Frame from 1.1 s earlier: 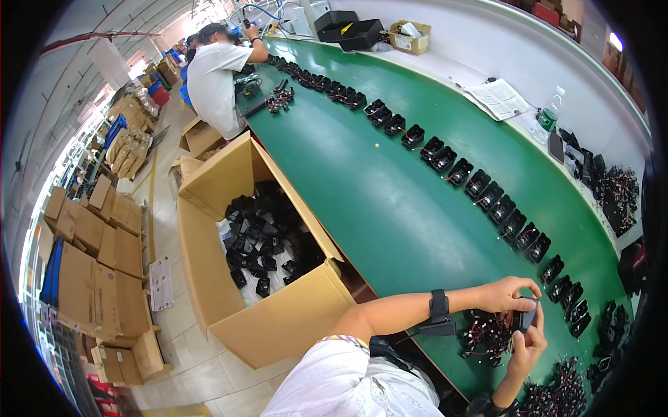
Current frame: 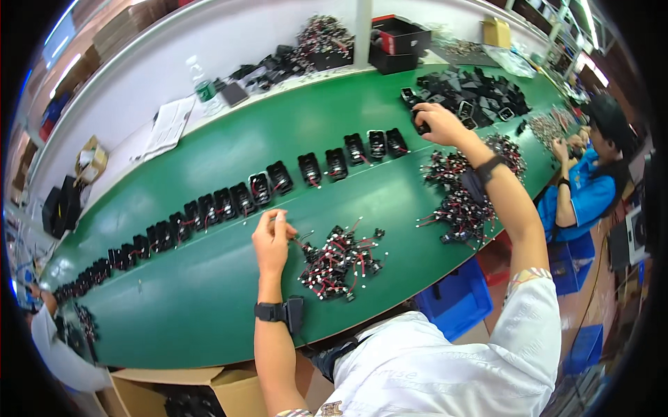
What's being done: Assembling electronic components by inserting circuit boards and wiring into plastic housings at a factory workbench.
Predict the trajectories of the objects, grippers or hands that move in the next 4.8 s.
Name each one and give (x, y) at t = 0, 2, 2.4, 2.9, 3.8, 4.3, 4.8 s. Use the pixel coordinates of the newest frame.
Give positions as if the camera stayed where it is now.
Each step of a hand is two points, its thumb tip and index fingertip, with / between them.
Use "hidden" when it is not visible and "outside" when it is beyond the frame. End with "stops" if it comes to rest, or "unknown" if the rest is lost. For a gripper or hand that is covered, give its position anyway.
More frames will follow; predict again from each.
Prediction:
red and black cardboard box: (399, 36) (342, 77) (346, 97) (373, 91) (409, 93) (413, 102) (400, 98)
left hand: (281, 215)/(285, 215) (356, 51)/(323, 50) (369, 67)/(318, 57) (403, 69)/(347, 54) (447, 81)/(426, 63) (441, 83)/(420, 65) (432, 77)/(410, 61)
right hand: (426, 136)/(421, 125) (376, 78)/(373, 89) (368, 76)/(365, 87) (397, 76)/(393, 87) (453, 88)/(445, 94) (445, 89)/(458, 101) (421, 79)/(419, 91)

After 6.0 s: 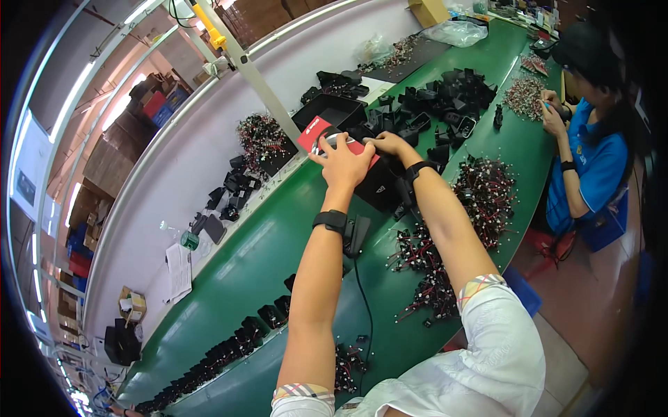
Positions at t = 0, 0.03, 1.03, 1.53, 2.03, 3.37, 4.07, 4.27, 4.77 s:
red and black cardboard box: (360, 167) (361, 166) (326, 193) (325, 182) (295, 200) outside (228, 267) (269, 214) (301, 199)
left hand: (372, 146)/(344, 135) (372, 147)/(344, 135) (335, 174)/(317, 158) (333, 158)/(314, 146) (275, 190)/(260, 186) outside (184, 292)/(177, 276) (250, 194)/(230, 191) (306, 177)/(269, 171)
right hand: (362, 141)/(376, 143) (361, 142)/(375, 143) (383, 133)/(397, 119) (339, 155)/(353, 145) (291, 178)/(287, 161) (338, 120)/(324, 111) (401, 167)/(402, 143) (394, 216)/(378, 171) (362, 204)/(364, 170)

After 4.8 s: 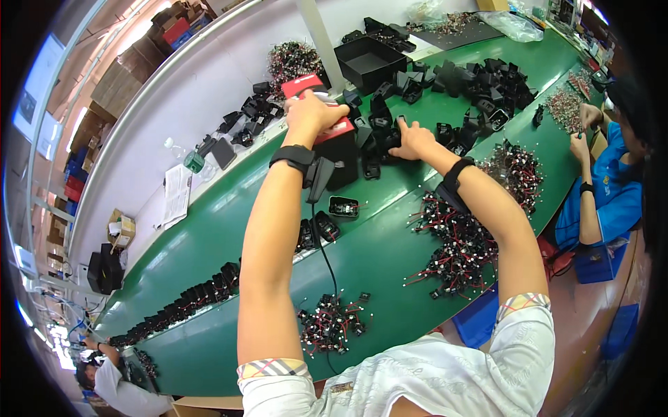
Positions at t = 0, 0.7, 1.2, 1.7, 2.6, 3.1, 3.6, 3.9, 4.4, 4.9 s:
red and black cardboard box: (326, 136) (340, 134) (315, 143) (323, 144) (280, 159) (312, 137) (292, 152) stops
open black plastic housing: hidden hidden hidden hidden (378, 119) (378, 119) (362, 138) (365, 132) (293, 114) hidden
black plastic housing: hidden hidden hidden hidden (377, 179) (377, 179) (377, 179) (390, 192) (392, 179) (394, 167)
left hand: (340, 111)/(299, 99) (336, 120)/(294, 107) (323, 118)/(281, 112) (333, 124)/(291, 113) (265, 146)/(238, 142) (286, 126)/(271, 122) (315, 156)/(310, 143) (397, 185)/(387, 154) (390, 172)/(385, 165) (407, 186)/(401, 168)
right hand: (388, 155)/(398, 121) (369, 114)/(386, 101) (323, 128)/(322, 134) (320, 120)/(334, 104) (311, 129)/(300, 118) (341, 106)/(335, 95) (373, 141)/(358, 116) (372, 144)/(360, 124) (290, 120)/(290, 96) (438, 121)/(437, 100)

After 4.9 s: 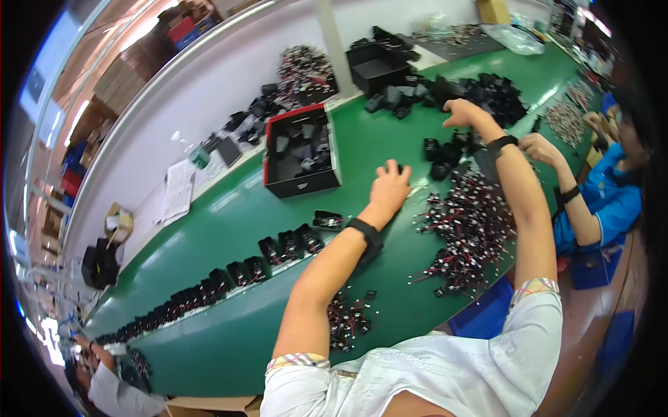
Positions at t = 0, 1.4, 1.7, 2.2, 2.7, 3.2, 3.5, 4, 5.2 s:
black plastic housing: (400, 170) (316, 136) hidden hidden hidden hidden hidden hidden hidden
bunch of black plastic housings: (443, 156) (443, 156) (420, 166) (440, 164) (444, 145) (457, 138) (407, 112) (293, 155) hidden
left hand: (411, 190)/(406, 172) (329, 140)/(318, 116) (414, 186)/(418, 142) (430, 176)/(430, 148) (443, 161)/(438, 124) (455, 158)/(450, 121) (404, 141)/(403, 108) (277, 165)/(265, 138) (227, 197)/(221, 187)
right hand: (443, 129)/(442, 109) (367, 126)/(364, 110) (440, 185)/(415, 146) (455, 166)/(451, 158) (470, 129)/(484, 109) (454, 143)/(453, 127) (407, 125)/(402, 109) (371, 123)/(372, 114) (397, 106)/(405, 82)

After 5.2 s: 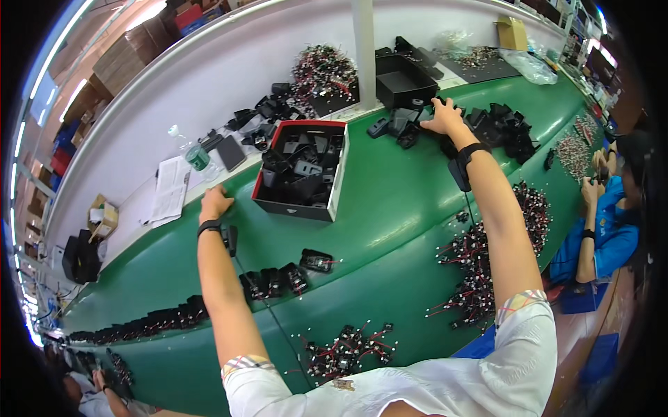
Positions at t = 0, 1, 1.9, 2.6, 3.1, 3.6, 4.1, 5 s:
bunch of black plastic housings: (403, 125) (400, 135) (406, 146) (319, 127) hidden hidden hidden hidden
bunch of black plastic housings: hidden hidden hidden hidden (412, 173) (404, 171) (411, 161) (387, 166)
left hand: (225, 201)/(219, 189) (402, 158)/(381, 109) (414, 168)/(391, 133) (307, 134)/(291, 119) (389, 232)/(385, 173) (384, 198)/(375, 177) (396, 192)/(383, 170) (380, 157)/(377, 147)
right hand: (421, 123)/(431, 99) (427, 117)/(437, 96) (398, 135)/(397, 118) (317, 99)/(326, 97) (418, 197)/(421, 151) (416, 197)/(422, 168) (409, 149)/(415, 143) (382, 149)/(382, 141)

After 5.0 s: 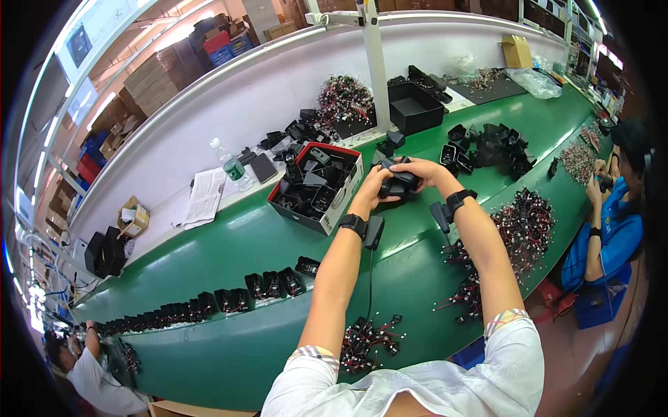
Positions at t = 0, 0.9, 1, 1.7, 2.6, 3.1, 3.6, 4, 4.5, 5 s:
red and black cardboard box: (316, 188) (316, 190) (317, 190) (309, 187) outside outside outside (135, 334) (288, 204) (313, 209)
left hand: (391, 174)/(389, 166) (271, 194)/(258, 185) (276, 196)/(264, 188) (286, 198)/(273, 186) outside outside outside (109, 361)/(98, 352) (242, 207)/(246, 208) (315, 201)/(310, 184)
right hand: (392, 166)/(394, 161) (340, 156)/(358, 154) (340, 158)/(358, 156) (335, 147)/(357, 143) (238, 263)/(226, 245) (259, 210)/(251, 195) (300, 194)/(291, 175) (324, 206)/(318, 189) (405, 196)/(403, 172) (369, 177)/(364, 158)

